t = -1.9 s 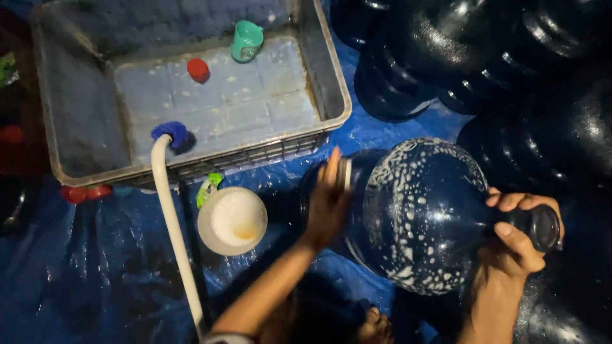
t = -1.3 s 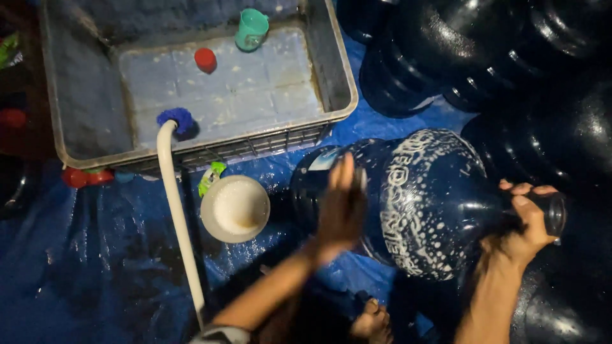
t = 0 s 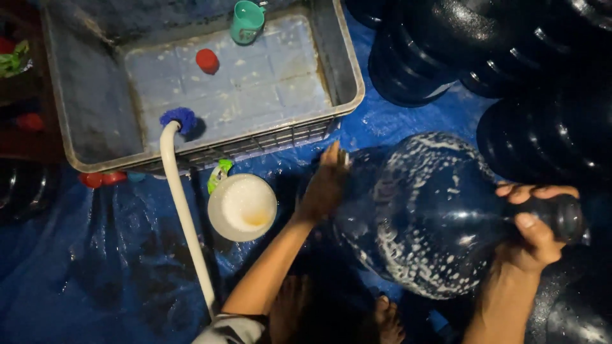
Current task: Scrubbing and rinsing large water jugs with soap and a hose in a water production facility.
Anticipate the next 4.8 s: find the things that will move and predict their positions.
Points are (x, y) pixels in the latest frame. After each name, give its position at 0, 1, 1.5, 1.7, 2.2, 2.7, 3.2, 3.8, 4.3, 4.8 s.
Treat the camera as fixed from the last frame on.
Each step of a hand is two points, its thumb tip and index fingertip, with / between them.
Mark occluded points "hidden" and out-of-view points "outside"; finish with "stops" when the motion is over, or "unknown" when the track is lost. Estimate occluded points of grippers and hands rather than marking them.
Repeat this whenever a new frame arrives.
soapy blue water jug: (426, 212) (409, 195) (407, 204) (407, 205) (420, 200) (405, 208) (416, 195) (428, 189) (422, 196) (422, 205)
scrubbing sponge: (343, 161) (348, 166) (337, 151) (354, 161) (332, 160) (253, 197) (276, 186) (370, 169) (321, 148) (334, 157)
left hand: (352, 171)/(348, 146) (344, 177)/(343, 145) (344, 162)/(344, 142) (349, 168)/(354, 140) (323, 169)/(325, 144) (276, 202)/(262, 192) (282, 185)/(283, 182) (378, 183)/(362, 149) (333, 144)/(329, 137) (335, 151)/(334, 144)
right hand: (523, 220)/(541, 195) (516, 205)/(539, 187) (517, 220)/(530, 198) (513, 221)/(528, 194) (518, 234)/(552, 221) (518, 253)/(527, 213) (557, 210)/(566, 193) (579, 200)/(578, 186) (566, 209)/(563, 185) (553, 208)/(547, 182)

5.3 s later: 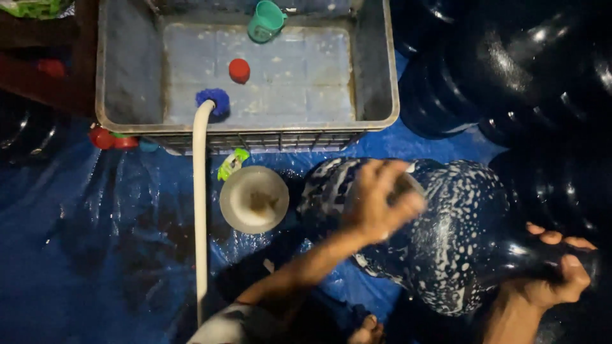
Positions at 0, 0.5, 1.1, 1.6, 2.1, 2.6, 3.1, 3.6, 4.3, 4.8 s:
scrubbing sponge: (405, 189) (398, 193) (341, 171) (395, 205) (375, 188) (330, 175) (366, 191) (408, 219) (379, 195) (266, 192)
left hand: (408, 192)/(397, 161) (402, 208)/(392, 171) (356, 174)/(341, 161) (400, 204)/(387, 179) (383, 195)/(373, 171) (348, 176)/(343, 166) (368, 193)/(360, 181) (412, 235)/(404, 185) (384, 208)/(368, 174) (278, 190)/(254, 184)
right hand: (574, 261)/(574, 241) (585, 265)/(584, 251) (576, 256)/(575, 242) (573, 262)/(573, 250) (560, 274)/(566, 256) (560, 274)/(560, 268) (561, 283)/(574, 265) (551, 276)/(571, 262) (564, 284)/(575, 256) (553, 292)/(573, 265)

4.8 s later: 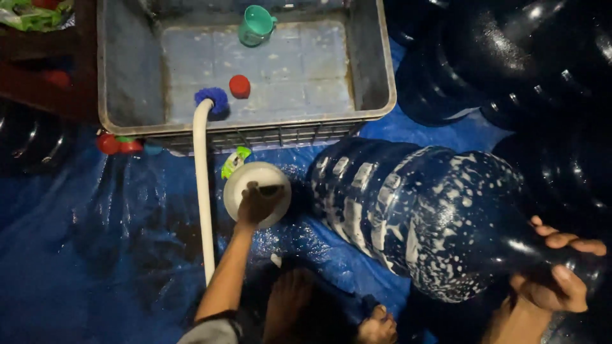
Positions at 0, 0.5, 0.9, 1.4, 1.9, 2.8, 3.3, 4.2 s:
soapy blue water jug: (435, 218) (440, 208) (436, 216) (432, 206) (434, 223) (438, 217) (435, 217) (432, 213)
scrubbing sponge: (269, 191) (323, 178) (367, 186) (322, 162) (393, 174) (371, 207) (395, 167) (396, 239)
left hand: (281, 189)/(257, 184) (337, 177)/(329, 178) (376, 193)/(364, 165) (337, 164)/(334, 165) (399, 177)/(387, 150) (386, 233)/(382, 175) (397, 183)/(399, 167) (406, 248)/(405, 212)
right hand: (562, 270)/(581, 242) (578, 241)/(590, 230) (579, 242)/(590, 232) (569, 244)/(580, 225) (575, 259)/(581, 233) (588, 250)/(589, 230) (592, 243)/(592, 231) (581, 253)/(587, 242)

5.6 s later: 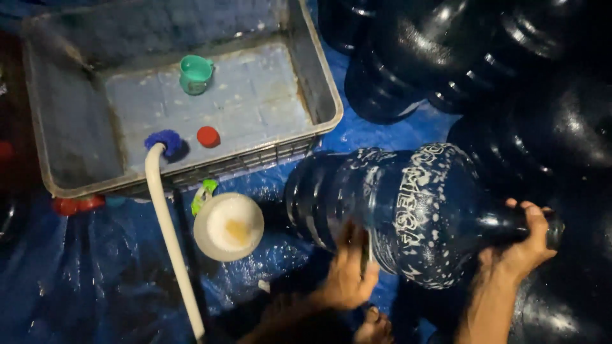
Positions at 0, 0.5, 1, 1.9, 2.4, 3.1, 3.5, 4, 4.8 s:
soapy blue water jug: (404, 212) (400, 217) (398, 210) (401, 215) (407, 217) (396, 215) (396, 212) (401, 214) (412, 200)
scrubbing sponge: (364, 250) (375, 235) (369, 210) (339, 207) (338, 235) (329, 198) (333, 249) (319, 193) (321, 206)
left hand: (375, 259)/(357, 218) (382, 245)/(379, 211) (377, 230)/(373, 197) (349, 219)/(337, 183) (352, 246)/(334, 211) (339, 214)/(326, 179) (344, 252)/(327, 221) (333, 204)/(319, 177) (330, 211)/(316, 187)
right hand: (534, 219)/(544, 215) (521, 224)/(531, 213) (524, 215)/(532, 206) (543, 210)/(543, 197) (530, 199)/(539, 193) (531, 213)/(533, 206) (531, 221)/(534, 206) (526, 203)/(535, 192) (545, 187)/(550, 183)

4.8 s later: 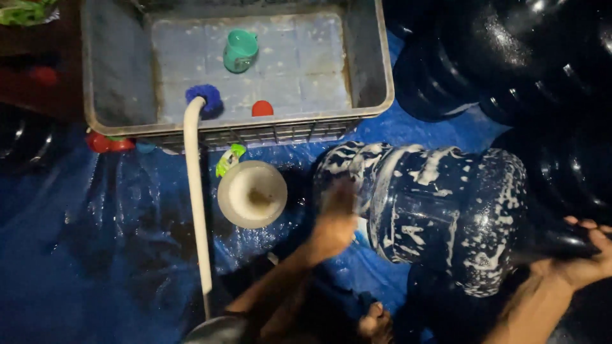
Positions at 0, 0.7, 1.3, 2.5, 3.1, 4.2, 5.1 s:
soapy blue water jug: (442, 212) (445, 205) (438, 209) (418, 198) (414, 197) (429, 199) (422, 184)
scrubbing sponge: (350, 199) (338, 183) (329, 199) (302, 197) (357, 215) (338, 174) (346, 195)
left hand: (357, 206)/(350, 179) (346, 186)/(333, 161) (339, 207)/(321, 180) (309, 190)/(307, 175) (367, 230)/(358, 194) (341, 159)/(339, 146) (345, 184)/(334, 167)
right hand: (600, 234)/(606, 230) (594, 222)/(601, 218) (585, 258)/(604, 235) (587, 185)/(571, 181) (517, 198)/(502, 206) (407, 198)/(418, 178) (403, 174)/(411, 160)

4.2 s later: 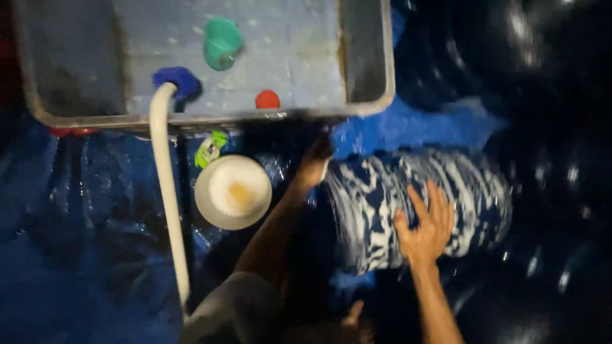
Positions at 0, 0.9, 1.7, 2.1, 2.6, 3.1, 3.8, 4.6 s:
soapy blue water jug: (416, 208) (411, 190) (417, 198) (420, 204) (408, 216) (408, 219) (542, 225) (567, 177)
scrubbing sponge: (325, 167) (330, 193) (354, 215) (350, 230) (306, 186) (315, 189) (455, 186) (570, 130)
left hand: (329, 151)/(328, 137) (330, 182)/(320, 162) (366, 213)/(367, 199) (364, 238)/(372, 219) (326, 153)/(335, 146) (322, 173)/(322, 163) (481, 213)/(483, 134) (570, 176)/(600, 102)
right hand: (393, 204)/(407, 184) (392, 177)/(402, 163) (394, 175)/(403, 163) (392, 186)/(399, 171) (405, 223)/(410, 206) (449, 266)/(438, 250) (590, 263)/outside (607, 206)/outside

